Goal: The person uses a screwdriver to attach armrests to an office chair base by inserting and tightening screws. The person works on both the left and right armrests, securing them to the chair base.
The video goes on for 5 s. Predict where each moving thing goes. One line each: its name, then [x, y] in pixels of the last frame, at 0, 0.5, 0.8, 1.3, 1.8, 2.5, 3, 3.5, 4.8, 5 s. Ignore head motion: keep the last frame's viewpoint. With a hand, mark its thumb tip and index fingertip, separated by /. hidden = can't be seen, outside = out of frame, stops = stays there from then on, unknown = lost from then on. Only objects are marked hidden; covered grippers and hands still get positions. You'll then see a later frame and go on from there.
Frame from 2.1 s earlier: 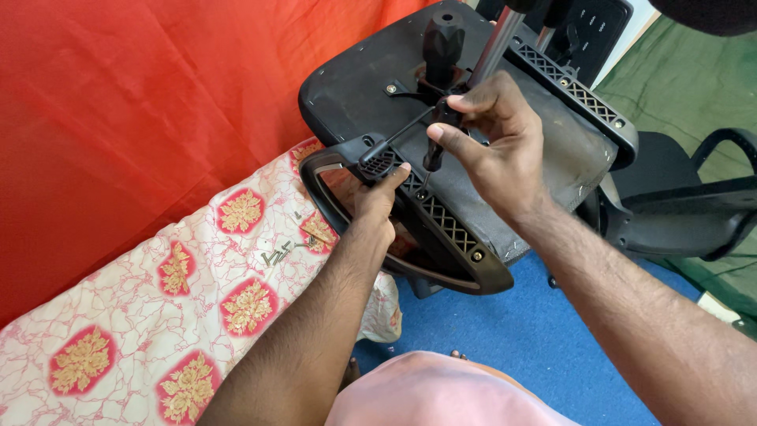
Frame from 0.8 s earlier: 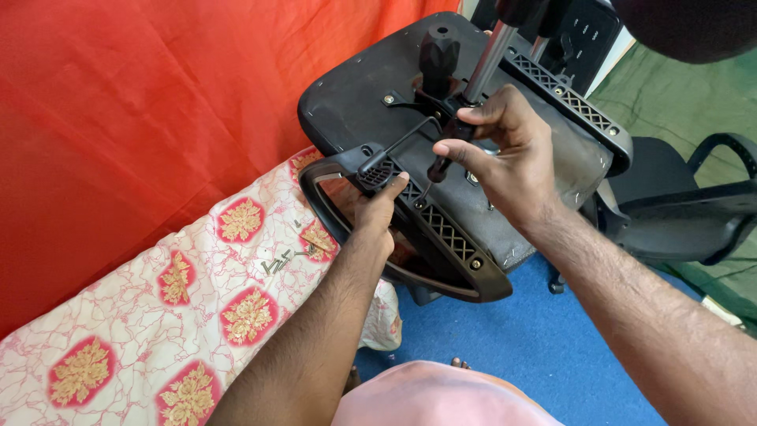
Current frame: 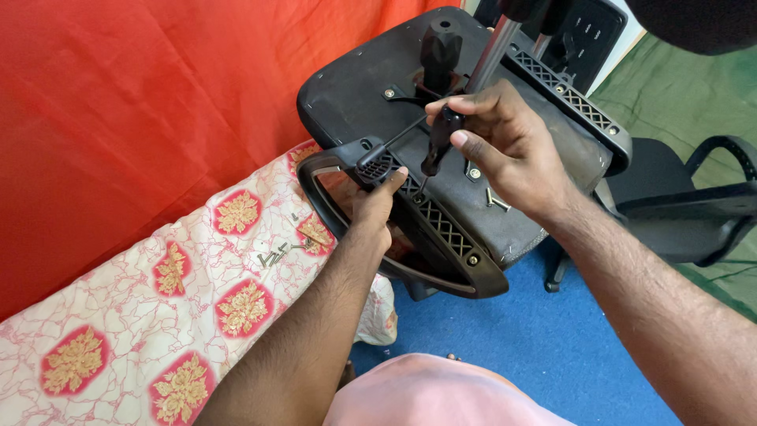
left hand: [406, 176]/[385, 173] [407, 177]/[390, 172] [406, 174]/[390, 172] [406, 173]/[394, 174] [406, 175]/[391, 172] [403, 205]/[389, 205] [447, 161]/[428, 144] [436, 171]/[435, 137] [445, 168]/[425, 133] [443, 170]/[422, 146]
right hand: [459, 140]/[457, 113] [432, 137]/[459, 114] [445, 142]/[453, 112] [436, 146]/[456, 119] [445, 142]/[477, 118] [437, 139]/[455, 111] [451, 144]/[442, 114] [432, 152]/[451, 122] [445, 148]/[430, 119] [438, 151]/[425, 121]

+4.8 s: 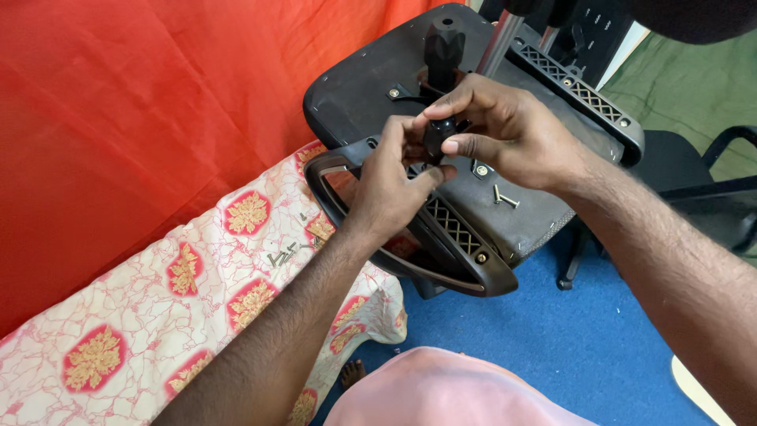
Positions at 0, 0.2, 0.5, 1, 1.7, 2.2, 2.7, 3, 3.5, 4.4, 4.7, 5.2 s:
black-handled screwdriver: [438, 140] [435, 142] [439, 140] [438, 139] [441, 142] [438, 144] [445, 142] [450, 141] [514, 167] [661, 201] [634, 221] [611, 235]
left hand: [450, 165]/[430, 131] [448, 167]/[427, 144] [426, 169]/[442, 143] [435, 169]/[439, 142] [425, 171]/[448, 130] [438, 173]/[438, 139] [437, 172]/[450, 128] [432, 174]/[450, 138] [478, 203]/[474, 186] [504, 274]/[474, 255] [516, 286]/[482, 258] [533, 292]/[451, 260]
right hand: [450, 145]/[435, 117] [443, 148]/[430, 119] [429, 151]/[449, 117] [457, 142]/[442, 112] [428, 154]/[454, 129] [450, 152]/[437, 123] [431, 154]/[454, 129] [431, 151]/[461, 116] [532, 161]/[530, 140] [738, 148]/[641, 192] [694, 171]/[613, 213] [664, 188]/[591, 216]

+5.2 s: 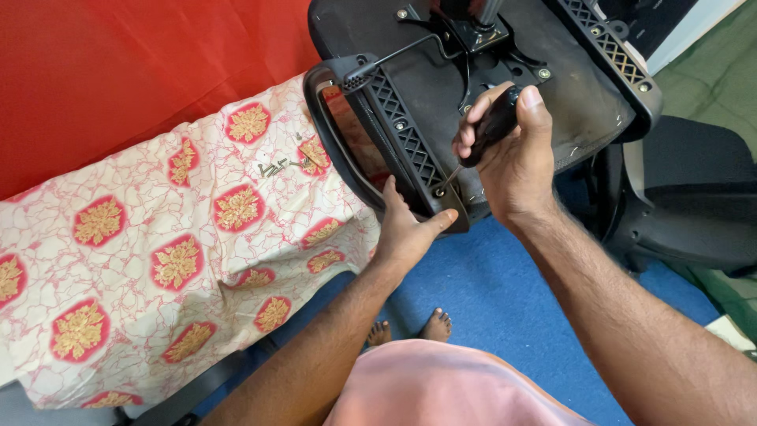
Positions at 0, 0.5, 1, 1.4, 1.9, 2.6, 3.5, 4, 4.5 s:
black-handled screwdriver: [485, 136] [455, 157] [458, 157] [442, 156] [483, 156] [479, 159] [566, 157] [542, 228] [530, 227]
left hand: [452, 216]/[392, 177] [439, 229]/[381, 173] [440, 228]/[380, 178] [434, 202]/[399, 153] [473, 183]/[471, 154] [480, 184]/[463, 161] [426, 205]/[387, 182] [434, 229]/[392, 203] [439, 230]/[396, 203]
right hand: [532, 87]/[475, 118] [475, 144]/[456, 97] [453, 141]/[485, 112] [434, 157]/[456, 129] [488, 171]/[474, 140] [459, 184]/[465, 145] [623, 122]/[603, 116] [571, 161]/[541, 178] [548, 157]/[521, 173]

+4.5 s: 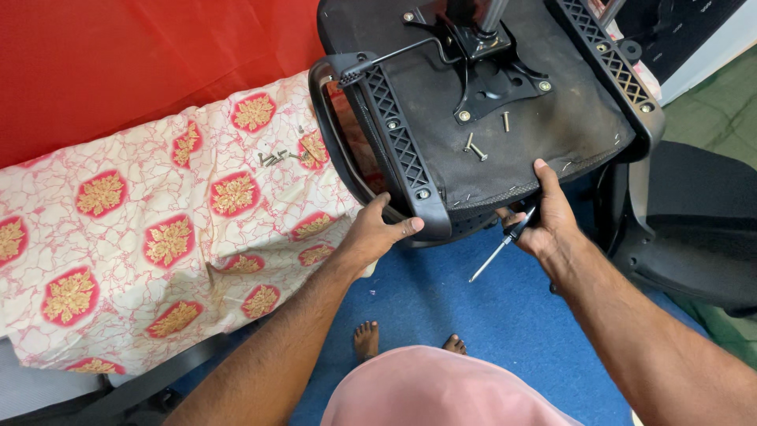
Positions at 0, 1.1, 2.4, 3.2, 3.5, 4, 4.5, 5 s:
black-handled screwdriver: [516, 230] [507, 228] [454, 140] [449, 147] [445, 147] [442, 144] [458, 145] [461, 158]
left hand: [421, 223]/[386, 195] [418, 223]/[401, 179] [420, 217]/[384, 178] [420, 216]/[398, 179] [423, 212]/[383, 179] [433, 186]/[407, 141] [441, 169]/[450, 143] [408, 168]/[402, 151]
right hand: [537, 161]/[512, 176] [545, 158]/[511, 173] [475, 90]/[458, 87] [446, 134]/[456, 99] [439, 149]/[452, 101] [432, 148]/[450, 113] [454, 159]/[431, 128] [446, 169]/[465, 126]

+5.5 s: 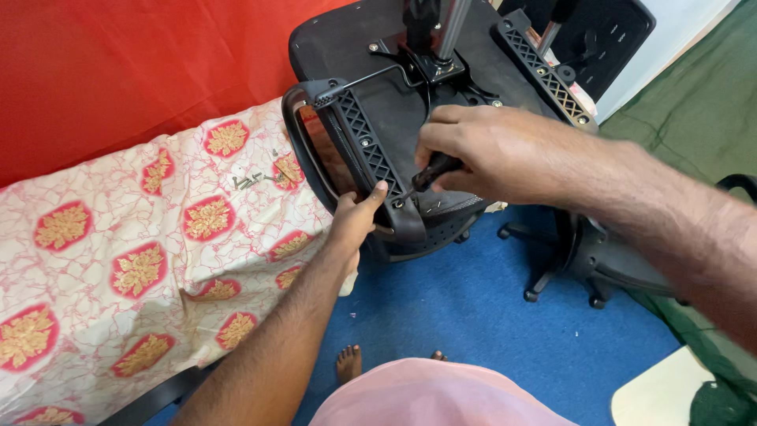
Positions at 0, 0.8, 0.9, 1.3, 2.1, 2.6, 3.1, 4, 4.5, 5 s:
black-handled screwdriver: [432, 174] [425, 180] [418, 183] [424, 189] [425, 188] [420, 190] [424, 190] [679, 202] [743, 72] [725, 42]
left hand: [382, 185]/[372, 195] [391, 168]/[386, 186] [392, 169]/[381, 186] [390, 171]/[371, 191] [385, 168]/[373, 191] [392, 167]/[375, 191] [391, 161]/[371, 186] [395, 191]/[360, 188] [586, 136]/[583, 113] [574, 103]/[575, 91]
right hand: [436, 193]/[422, 158] [436, 193]/[434, 155] [436, 188]/[420, 158] [416, 180]/[428, 185] [417, 192]/[423, 193] [420, 193]/[423, 187] [419, 192]/[428, 193] [700, 194]/[706, 178] outside [675, 34]/[682, 13]

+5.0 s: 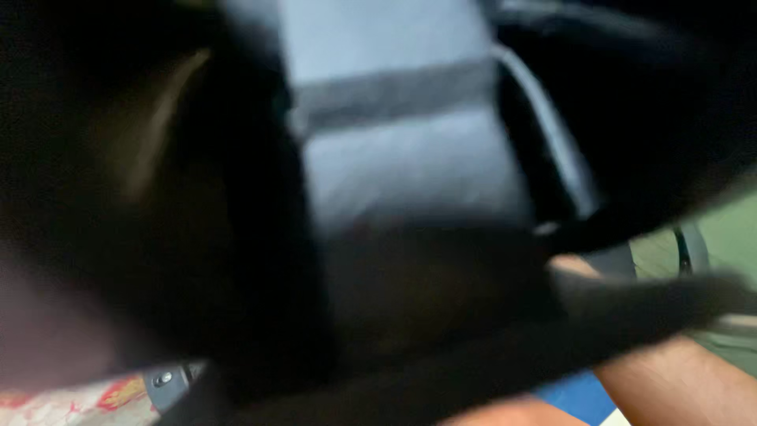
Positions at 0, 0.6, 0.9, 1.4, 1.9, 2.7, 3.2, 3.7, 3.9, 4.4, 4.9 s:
black-handled screwdriver: [482, 184] [479, 133] [475, 144] [484, 135] [488, 138] [487, 146] [533, 141] stops
left hand: [399, 222]/[399, 206] [464, 197]/[457, 191] [463, 198]/[454, 189] [469, 197]/[463, 189] [469, 198]/[465, 193] [469, 196]/[465, 193] [462, 199]/[460, 180] [521, 180]/[506, 140] [519, 168]/[503, 146] [514, 174]/[510, 144] [514, 171]/[503, 152]
right hand: [445, 166]/[449, 141] [508, 139]/[499, 91] [520, 137]/[501, 105] [523, 132]/[507, 91] [525, 135]/[511, 94] [535, 139]/[509, 109] [537, 156]/[527, 113] [527, 166]/[542, 113] [525, 173]/[550, 118] [561, 142]/[530, 123] [540, 161]/[548, 116]

